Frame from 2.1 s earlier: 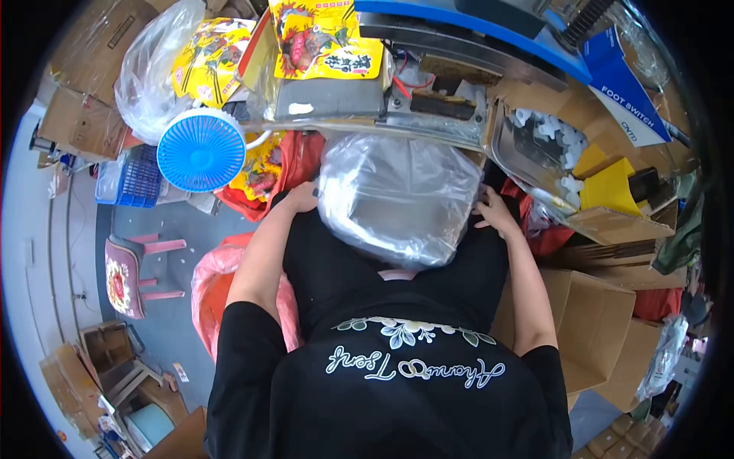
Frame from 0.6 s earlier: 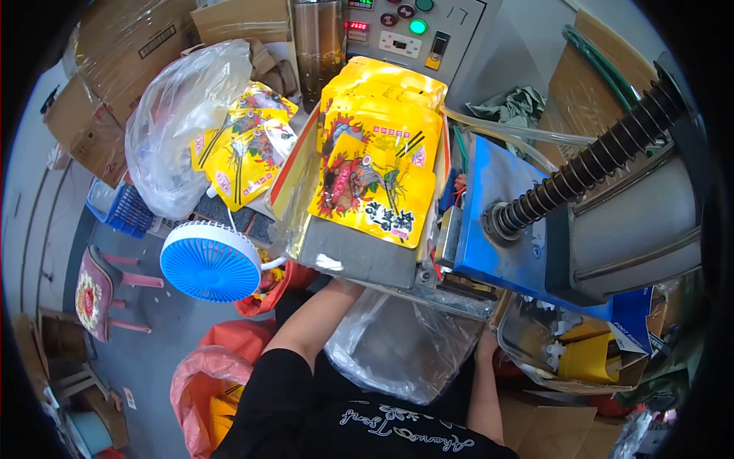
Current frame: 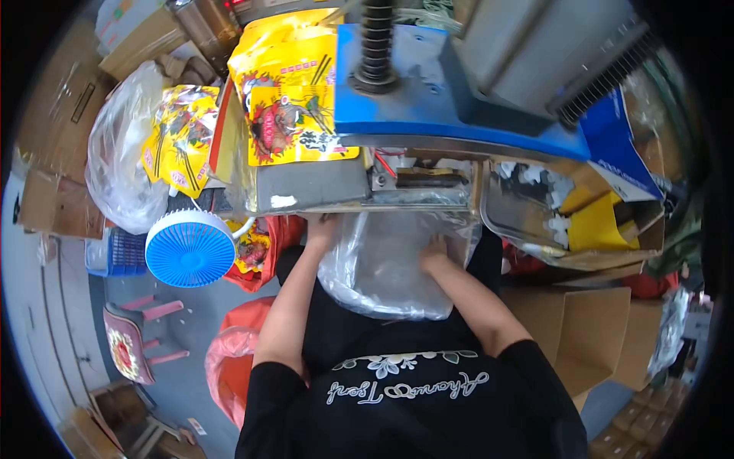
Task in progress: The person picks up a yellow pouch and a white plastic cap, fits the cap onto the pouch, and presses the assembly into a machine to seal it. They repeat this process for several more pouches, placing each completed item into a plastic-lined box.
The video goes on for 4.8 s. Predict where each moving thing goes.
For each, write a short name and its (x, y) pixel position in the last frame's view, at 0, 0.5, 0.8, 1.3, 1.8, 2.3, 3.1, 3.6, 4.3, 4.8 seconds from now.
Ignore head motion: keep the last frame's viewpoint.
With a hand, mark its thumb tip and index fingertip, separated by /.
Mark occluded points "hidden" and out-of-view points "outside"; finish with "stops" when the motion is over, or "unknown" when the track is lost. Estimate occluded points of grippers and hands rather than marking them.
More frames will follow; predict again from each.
yellow pouch: (300, 124) (300, 124) (300, 124) (300, 124) (300, 124) (300, 124) (300, 124) (300, 124) (377, 190) (422, 262)
white plastic cap: hidden hidden hidden hidden hidden hidden hidden hidden (516, 217) (440, 239)
left hand: (335, 211)/(336, 201) (350, 245)/(356, 234) (327, 181)/(334, 163) (322, 172)/(316, 142) (329, 168)/(323, 144) (326, 167)/(321, 159) (329, 164)/(329, 146) (327, 164)/(329, 146) (355, 212)/(353, 208) (402, 262)/(403, 260)
right hand: (424, 261)/(424, 248) (469, 259)/(462, 250) (538, 171)/(542, 165) (538, 143)/(541, 142) (542, 127)/(544, 128) (540, 130)/(542, 128) (546, 174)/(547, 163) (531, 245)/(536, 235) (511, 222)/(516, 206) (442, 248)/(440, 228)

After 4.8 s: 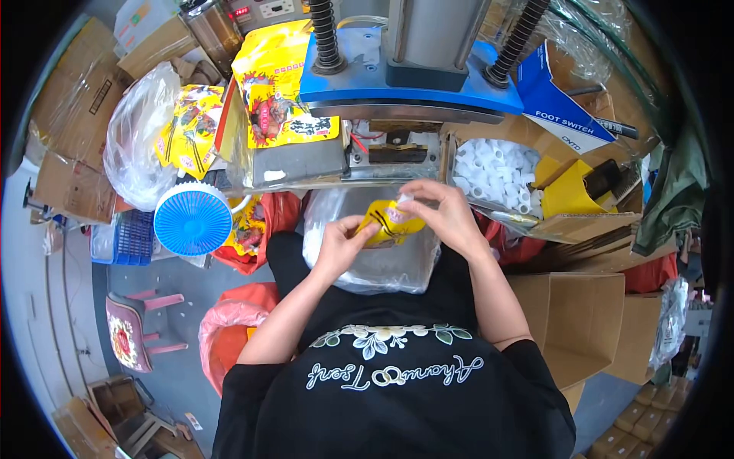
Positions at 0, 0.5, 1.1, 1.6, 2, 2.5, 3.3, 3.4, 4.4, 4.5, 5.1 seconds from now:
yellow pouch: (389, 221) (398, 188) (397, 176) hidden hidden hidden hidden hidden hidden hidden hidden
yellow pouch: (289, 112) (289, 112) (300, 159) (390, 220) (397, 189) (397, 179) hidden hidden hidden hidden hidden
yellow pouch: hidden hidden (282, 110) (282, 110) (282, 110) (285, 146) (387, 196) (394, 184) (360, 208) (360, 208) hidden
yellow pouch: hidden hidden hidden hidden hidden (280, 108) (280, 108) (280, 108) (356, 200) (372, 225) (395, 191)
white plastic cap: hidden hidden (459, 168) (404, 200) hidden hidden hidden hidden hidden hidden hidden
white plastic cap: hidden hidden hidden hidden hidden (464, 158) (393, 145) (393, 134) (390, 172) hidden hidden
white plastic cap: hidden hidden hidden hidden hidden hidden hidden hidden (405, 194) (397, 207) hidden
left hand: (375, 227)/(377, 228) (385, 165)/(391, 171) (303, 180)/(302, 173) (374, 228)/(373, 230) (384, 164)/(392, 173) (297, 182)/(295, 173) (384, 187)/(387, 195) (389, 169)/(394, 175) (356, 221)/(352, 213) (367, 236)/(364, 231) (385, 169)/(391, 175)
right hand: (405, 208)/(405, 192) (457, 190)/(460, 179) (458, 177)/(462, 164) (406, 205)/(403, 191) (467, 181)/(465, 166) (469, 168)/(467, 156) (446, 178)/(448, 161) (472, 185)/(473, 176) (409, 201)/(409, 183) (403, 210)/(402, 195) (465, 183)/(469, 172)

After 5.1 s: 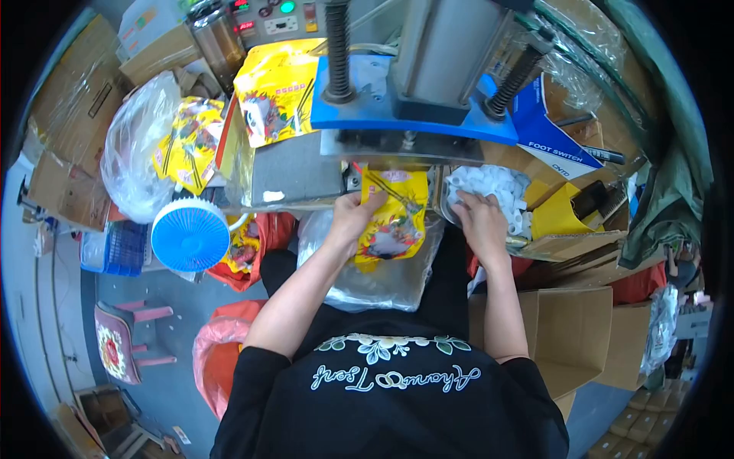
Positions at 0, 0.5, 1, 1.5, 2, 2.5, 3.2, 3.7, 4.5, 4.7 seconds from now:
yellow pouch: (391, 215) (387, 232) (387, 232) (387, 232) hidden hidden hidden hidden hidden hidden
yellow pouch: (279, 112) (303, 132) (326, 152) (333, 202) (394, 244) (393, 221) (394, 210) hidden hidden hidden
yellow pouch: hidden hidden hidden (288, 140) (288, 140) (288, 140) (346, 218) (393, 224) (393, 210) (393, 210)
yellow pouch: hidden hidden hidden hidden hidden hidden (287, 140) (287, 140) (296, 178) (345, 211)
white plastic cap: hidden hidden (478, 189) (445, 202) (406, 212) (403, 197) (398, 174) hidden hidden hidden
white plastic cap: hidden hidden hidden hidden hidden hidden (421, 211) (395, 169) stops
white plastic cap: hidden hidden hidden hidden hidden hidden hidden hidden (453, 190) (415, 208)
left hand: (383, 193)/(387, 200) (280, 106)/(276, 95) (304, 140)/(297, 130) (324, 221)/(327, 215) (376, 247)/(373, 249) (382, 197)/(386, 200) (347, 243)/(348, 234) (380, 205)/(385, 209) (301, 206)/(298, 196) (345, 237)/(347, 227)
right hand: (458, 208)/(462, 197) (454, 203)/(464, 187) (483, 200)/(486, 187) (454, 205)/(451, 196) (413, 224)/(409, 206) (465, 222)/(467, 208) (421, 218)/(425, 204) (452, 189)/(454, 177) (451, 197)/(451, 183) (419, 216)/(418, 201)

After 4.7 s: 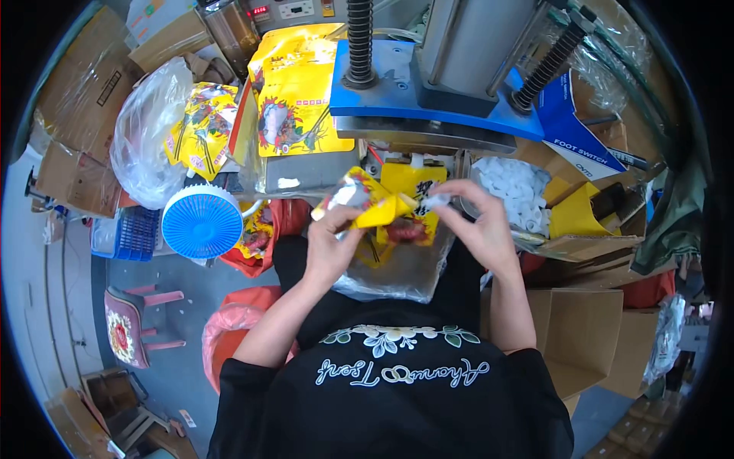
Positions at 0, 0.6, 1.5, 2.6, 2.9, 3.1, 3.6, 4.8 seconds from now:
yellow pouch: (364, 201) (419, 207) (416, 206) hidden hidden hidden hidden hidden
yellow pouch: (300, 124) (300, 124) (369, 209) (412, 199) (412, 199) hidden hidden hidden
yellow pouch: hidden hidden (302, 126) (308, 156) (356, 193) (400, 240) (414, 205) hidden
yellow pouch: hidden hidden hidden hidden (301, 125) (301, 125) (301, 125) (410, 222)
white plastic cap: (436, 201) (429, 188) (419, 170) hidden hidden hidden hidden hidden
white plastic cap: hidden hidden hidden (481, 189) (455, 193) (432, 230) hidden hidden
left hand: (361, 227)/(364, 216) (399, 186)/(405, 189) (371, 232)/(373, 225) (329, 192)/(318, 166) (347, 220)/(352, 208) (385, 249)/(387, 242) (400, 181)/(407, 186) (401, 219)/(402, 224)
right hand: (439, 209)/(439, 193) (493, 197)/(499, 190) (436, 214)/(438, 205) (477, 197)/(480, 185) (456, 202)/(456, 187) (433, 236)/(428, 223) (479, 175)/(481, 164) (434, 200)/(438, 178)

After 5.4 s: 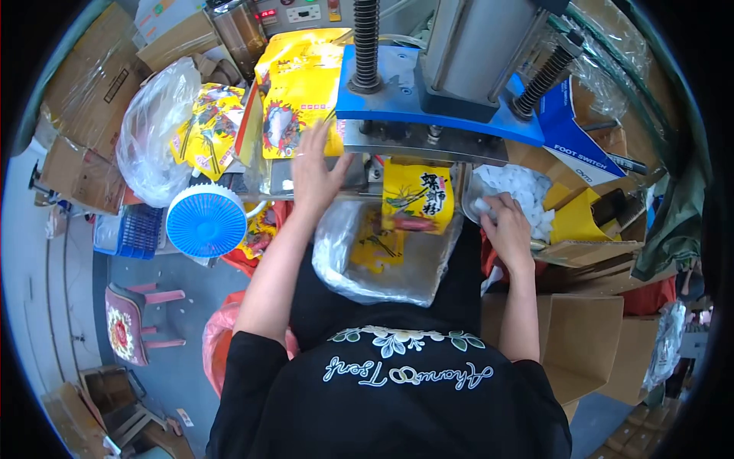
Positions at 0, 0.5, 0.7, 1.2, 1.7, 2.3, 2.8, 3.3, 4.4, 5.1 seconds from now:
yellow pouch: (300, 129) (356, 193) (401, 223) (414, 211) (415, 199) hidden hidden hidden hidden hidden
yellow pouch: hidden (306, 126) (306, 126) (306, 126) (304, 134) (391, 232) (418, 210) (416, 200) hidden hidden
yellow pouch: hidden hidden hidden hidden hidden (307, 127) (307, 127) (314, 156) (416, 213) (415, 208)
yellow pouch: hidden hidden hidden hidden hidden hidden hidden hidden (302, 127) (355, 193)
white plastic cap: (482, 207) (474, 208) (447, 213) (417, 158) hidden hidden hidden hidden hidden hidden
white plastic cap: hidden hidden hidden hidden (488, 203) (429, 231) hidden hidden hidden hidden
left hand: (350, 153)/(328, 122) (356, 215)/(356, 206) (389, 237)/(390, 232) (403, 194)/(407, 197) (338, 172)/(315, 138) (383, 249)/(384, 242) (402, 190)/(409, 196) (340, 196)/(325, 162) (403, 189)/(409, 197) (352, 216)/(355, 206)
right hand: (485, 215)/(487, 202) (473, 217)/(472, 202) (449, 221)/(448, 206) (494, 194)/(499, 185) (488, 211)/(491, 198) (430, 237)/(428, 223) (489, 209)/(493, 199) (491, 206)/(490, 190) (494, 208)/(498, 199) (459, 209)/(465, 199)

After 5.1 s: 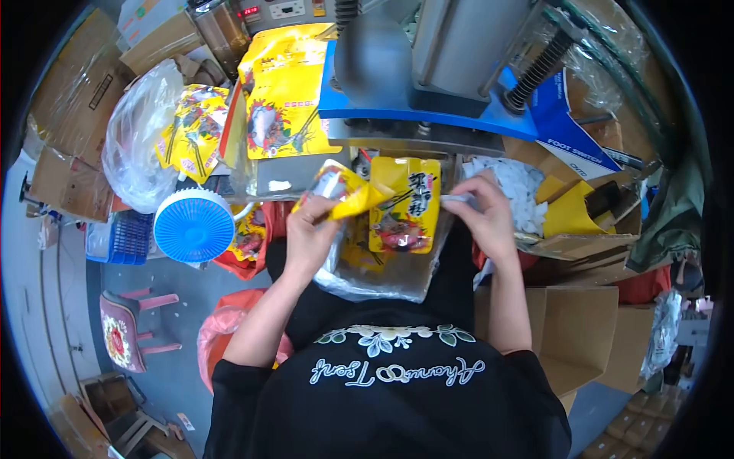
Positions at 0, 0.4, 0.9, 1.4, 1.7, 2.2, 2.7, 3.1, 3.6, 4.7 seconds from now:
yellow pouch: (342, 193) (403, 238) (403, 210) (405, 203) (405, 203) hidden hidden hidden hidden hidden
yellow pouch: (290, 127) (290, 127) (290, 127) (306, 172) (365, 218) (408, 208) (406, 196) (406, 196) hidden hidden
yellow pouch: hidden hidden hidden (289, 125) (289, 125) (289, 125) (299, 154) (363, 208) (405, 208) hidden
yellow pouch: hidden hidden hidden hidden hidden hidden hidden (291, 127) (291, 127) (375, 225)
white plastic cap: (455, 200) (419, 215) (414, 204) (409, 193) (406, 187) hidden hidden hidden hidden hidden
white plastic cap: hidden hidden hidden (467, 184) (417, 226) (408, 154) (409, 167) (410, 178) hidden hidden
white plastic cap: hidden hidden hidden hidden hidden hidden (478, 182) (423, 210) (406, 152) hidden
left hand: (340, 216)/(343, 206) (386, 238)/(389, 238) (392, 183)/(396, 187) (311, 194)/(304, 189) (367, 245)/(369, 236) (388, 186)/(395, 190) (325, 195)/(310, 163) (362, 229)/(363, 221) (393, 190)/(397, 194) (370, 245)/(372, 237)
right hand: (449, 206)/(456, 195) (411, 231)/(408, 210) (475, 194)/(478, 181) (465, 194)/(467, 176) (419, 235)/(414, 220) (474, 180)/(476, 164) (473, 186)/(473, 174) (433, 215)/(430, 204) (490, 183)/(495, 169) (420, 231)/(412, 216)

